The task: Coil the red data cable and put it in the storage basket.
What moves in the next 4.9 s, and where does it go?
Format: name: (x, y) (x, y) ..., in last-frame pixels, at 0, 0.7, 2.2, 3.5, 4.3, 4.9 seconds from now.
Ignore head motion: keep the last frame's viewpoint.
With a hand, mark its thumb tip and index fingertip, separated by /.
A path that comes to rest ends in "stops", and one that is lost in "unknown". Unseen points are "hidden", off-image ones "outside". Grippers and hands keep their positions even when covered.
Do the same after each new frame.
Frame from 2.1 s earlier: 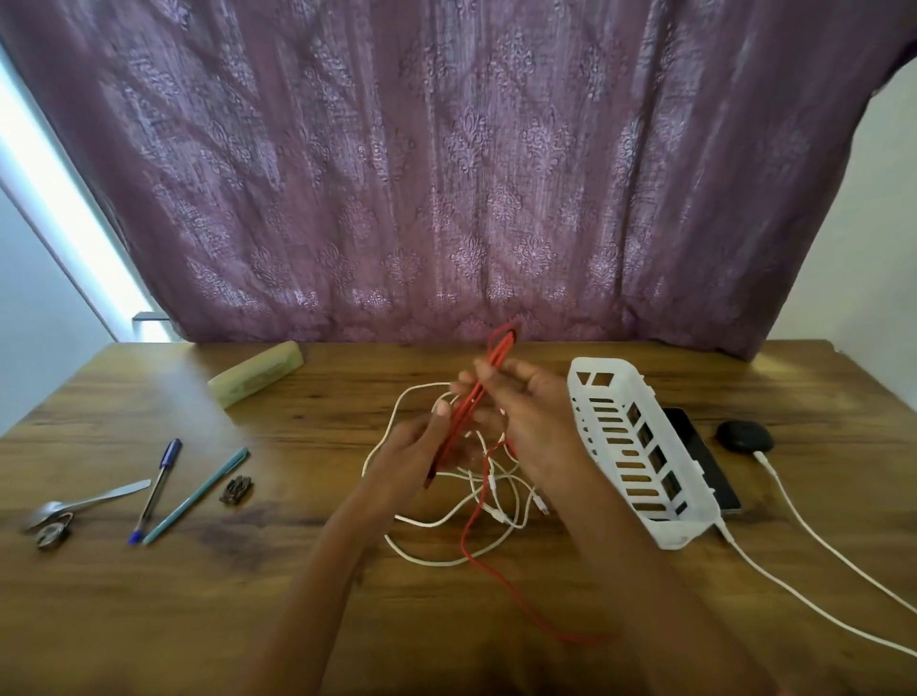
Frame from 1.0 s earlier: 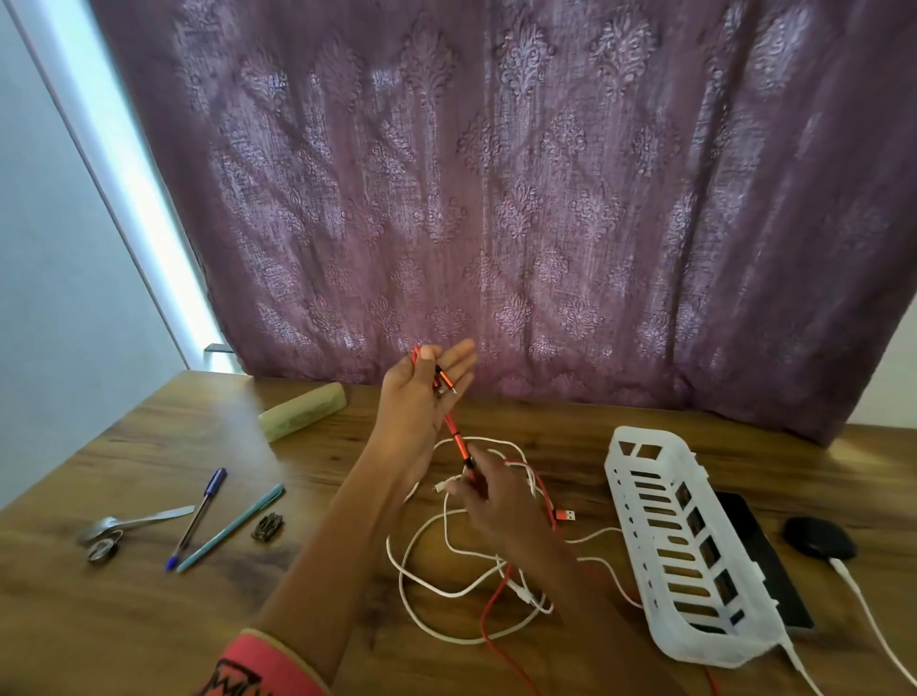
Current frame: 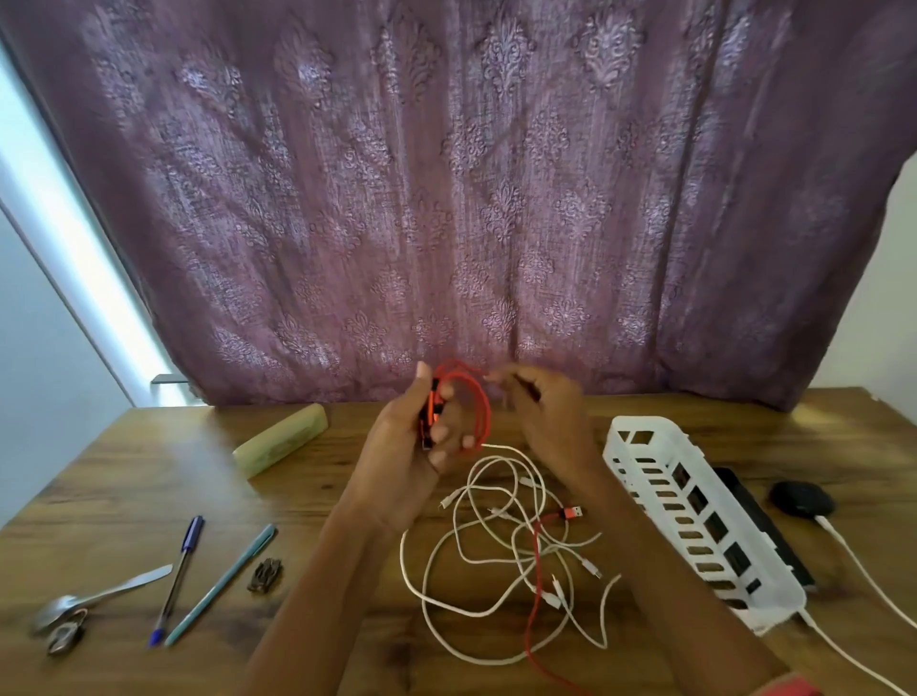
red data cable: (456, 402) (470, 412) (469, 407) (480, 403) (405, 355) (508, 429)
left hand: (422, 357)/(453, 392) (475, 395)/(490, 412) (473, 369)/(500, 405) (489, 375)/(513, 395) (424, 342)/(444, 341) (492, 373)/(512, 424)
right hand: (496, 378)/(483, 377) (479, 403)/(484, 397) (493, 353)/(464, 343) (511, 356)/(494, 347) (465, 460)/(461, 445) (488, 367)/(476, 359)

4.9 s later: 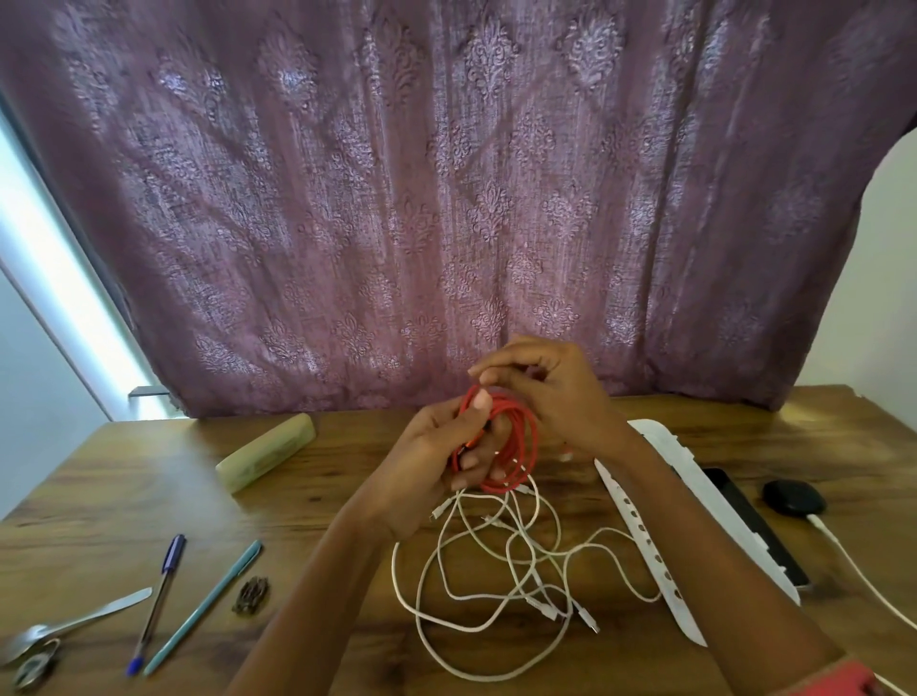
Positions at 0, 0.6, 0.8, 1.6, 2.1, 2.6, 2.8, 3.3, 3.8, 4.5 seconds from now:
red data cable: (502, 438) (471, 424) (477, 432) (500, 426) (488, 401) (474, 418) (479, 421) (510, 431) (517, 455) (513, 435)
left hand: (484, 380)/(506, 433) (438, 375)/(460, 411) (452, 385)/(467, 421) (471, 379)/(495, 424) (463, 378)/(483, 410) (445, 385)/(464, 410) (442, 389)/(474, 411) (482, 412)/(512, 419) (510, 421)/(530, 401) (503, 406)/(507, 376)
right hand: (479, 373)/(467, 365) (466, 418)/(459, 429) (484, 437)/(468, 434) (497, 418)/(491, 403) (478, 417)/(483, 416) (532, 370)/(525, 389) (557, 361)/(551, 366) (545, 396)/(517, 412) (530, 406)/(515, 418) (529, 397)/(502, 417)

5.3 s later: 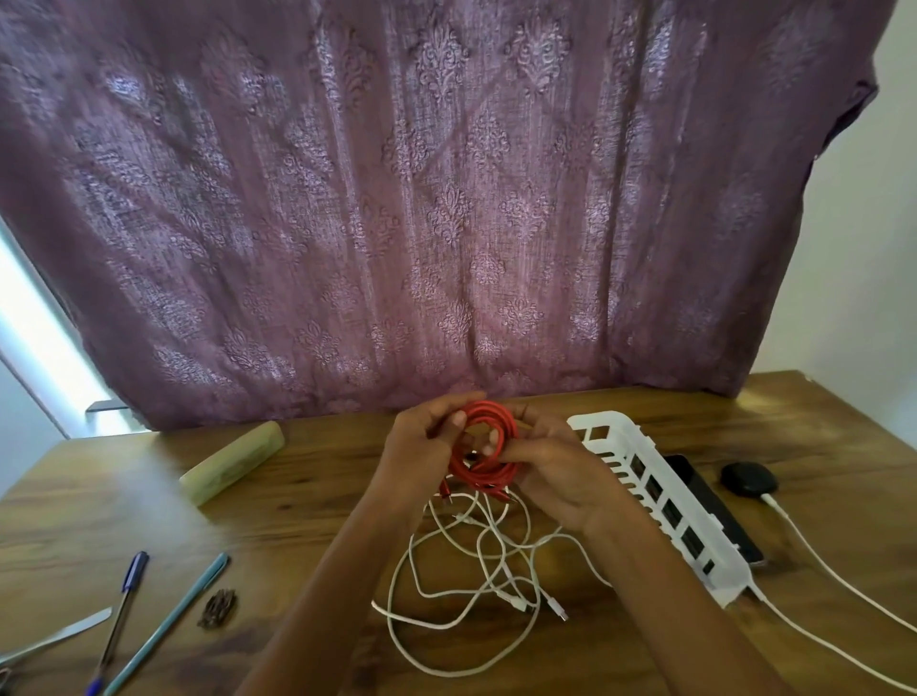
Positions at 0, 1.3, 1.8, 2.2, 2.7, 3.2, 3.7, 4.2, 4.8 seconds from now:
red data cable: (483, 446) (462, 421) (464, 418) (465, 419) (481, 424) (483, 420) (477, 422) (472, 419) (520, 422)
left hand: (465, 416)/(487, 389) (434, 407)/(449, 381) (435, 402)/(451, 380) (437, 409)/(453, 385) (451, 422)/(468, 408) (460, 425)/(477, 410) (454, 414)/(468, 402) (438, 411)/(467, 403) (486, 445)/(513, 417)
right hand: (479, 455)/(479, 413) (509, 395)/(499, 396) (507, 398)/(487, 419) (473, 419)/(474, 407) (483, 427)/(501, 402) (487, 417)/(478, 401) (482, 414)/(481, 409) (499, 399)/(486, 406) (563, 429)/(557, 420)

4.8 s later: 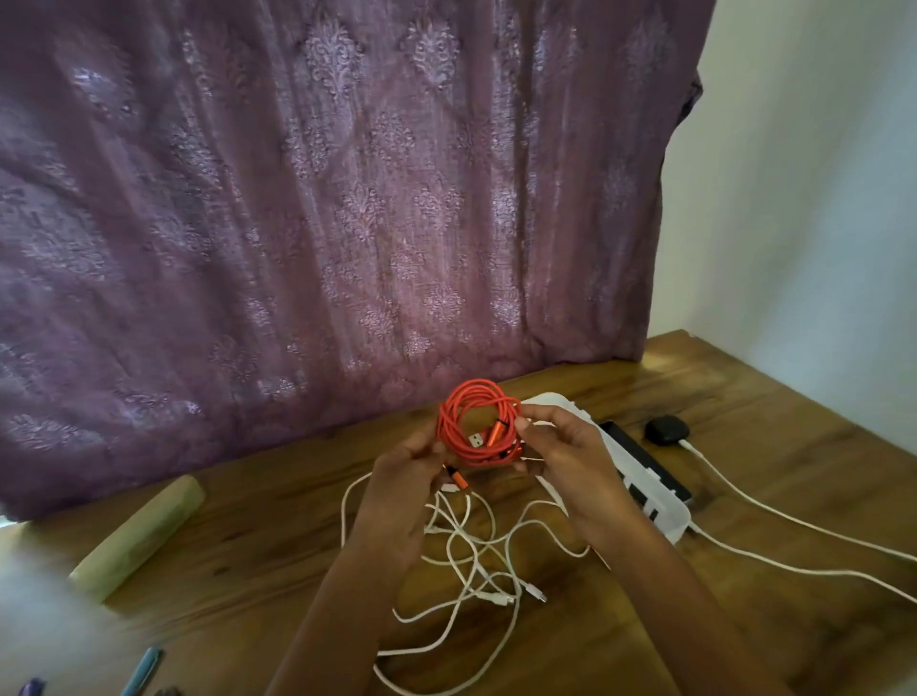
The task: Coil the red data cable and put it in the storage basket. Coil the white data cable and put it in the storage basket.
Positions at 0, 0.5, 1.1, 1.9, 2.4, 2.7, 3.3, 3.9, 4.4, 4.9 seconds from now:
red data cable: (480, 423) (580, 422) (615, 476) (632, 515) (644, 530) stops
white data cable: (499, 542) (499, 542) (499, 542) (499, 542) (499, 542) (499, 542) (499, 542) (499, 542) (412, 482) (459, 391)
left hand: (447, 452)/(469, 419) (556, 428)/(554, 427) (592, 463)/(583, 449) (602, 491)/(597, 485) (630, 495)/(632, 482) (605, 470)/(606, 461) (458, 522)/(465, 516) (383, 618)/(396, 596) (376, 510)/(380, 515) (425, 426)/(438, 427)
right hand: (520, 421)/(511, 413) (608, 416)/(597, 425) (624, 487)/(630, 487) (663, 500)/(654, 495) (662, 496)/(654, 489) (660, 491)/(653, 486) (540, 498)/(533, 488) (415, 604)/(418, 591) (409, 464)/(397, 465) (457, 316)/(436, 317)

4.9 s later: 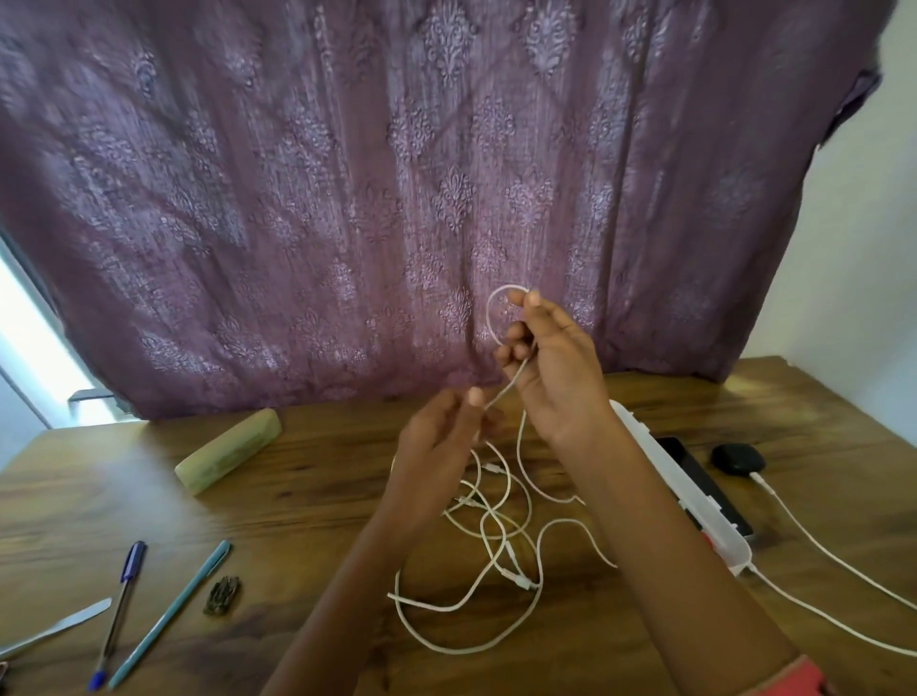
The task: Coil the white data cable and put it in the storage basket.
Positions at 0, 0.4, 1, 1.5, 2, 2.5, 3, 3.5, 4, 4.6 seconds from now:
white data cable: (516, 370) (496, 368) (459, 373) (396, 343) (453, 372) (439, 318) (395, 307) (468, 358) (442, 309) (445, 337)
left hand: (477, 394)/(490, 399) (471, 402)/(492, 387) (467, 348)/(487, 342) (407, 290)/(412, 276) (460, 362)/(495, 365) (436, 293)/(471, 286) (414, 304)/(420, 268) (473, 341)/(504, 363) (447, 280)/(481, 275) (467, 348)/(486, 351)
right hand: (525, 294)/(504, 292) (508, 331)/(503, 305) (475, 353)/(456, 361) (459, 417)/(441, 392) (493, 314)/(479, 309) (456, 330)/(441, 332) (438, 416)/(428, 371) (491, 302)/(483, 303) (463, 356)/(452, 357) (482, 365)/(474, 367)

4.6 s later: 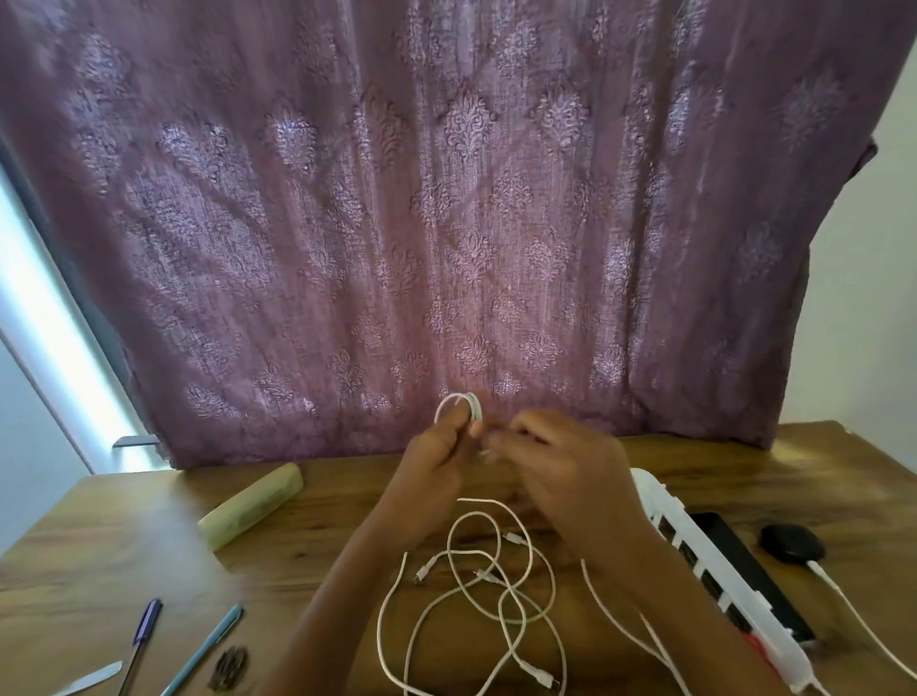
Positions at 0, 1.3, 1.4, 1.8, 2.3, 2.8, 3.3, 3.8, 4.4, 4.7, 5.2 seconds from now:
white data cable: (461, 408) (456, 422) (474, 433) (485, 471) (497, 469) (486, 457) (482, 446) (491, 449) (485, 455) (481, 453) (490, 476)
left hand: (481, 424)/(500, 426) (472, 432)/(474, 455) (483, 443)/(495, 464) (480, 435)/(491, 477) (488, 440)/(491, 462) (462, 420)/(480, 442) (454, 411)/(478, 434) (463, 418)/(481, 432) (455, 426)/(469, 446) (454, 429)/(475, 443) (471, 448)/(482, 453)
right hand: (494, 445)/(487, 445) (493, 440)/(488, 442) (491, 437)/(487, 430) (488, 431)/(471, 428) (497, 419)/(496, 432) (499, 434)/(489, 429) (511, 436)/(487, 443) (491, 462)/(505, 431) (493, 479)/(475, 445) (497, 474)/(487, 466) (502, 467)/(500, 487)

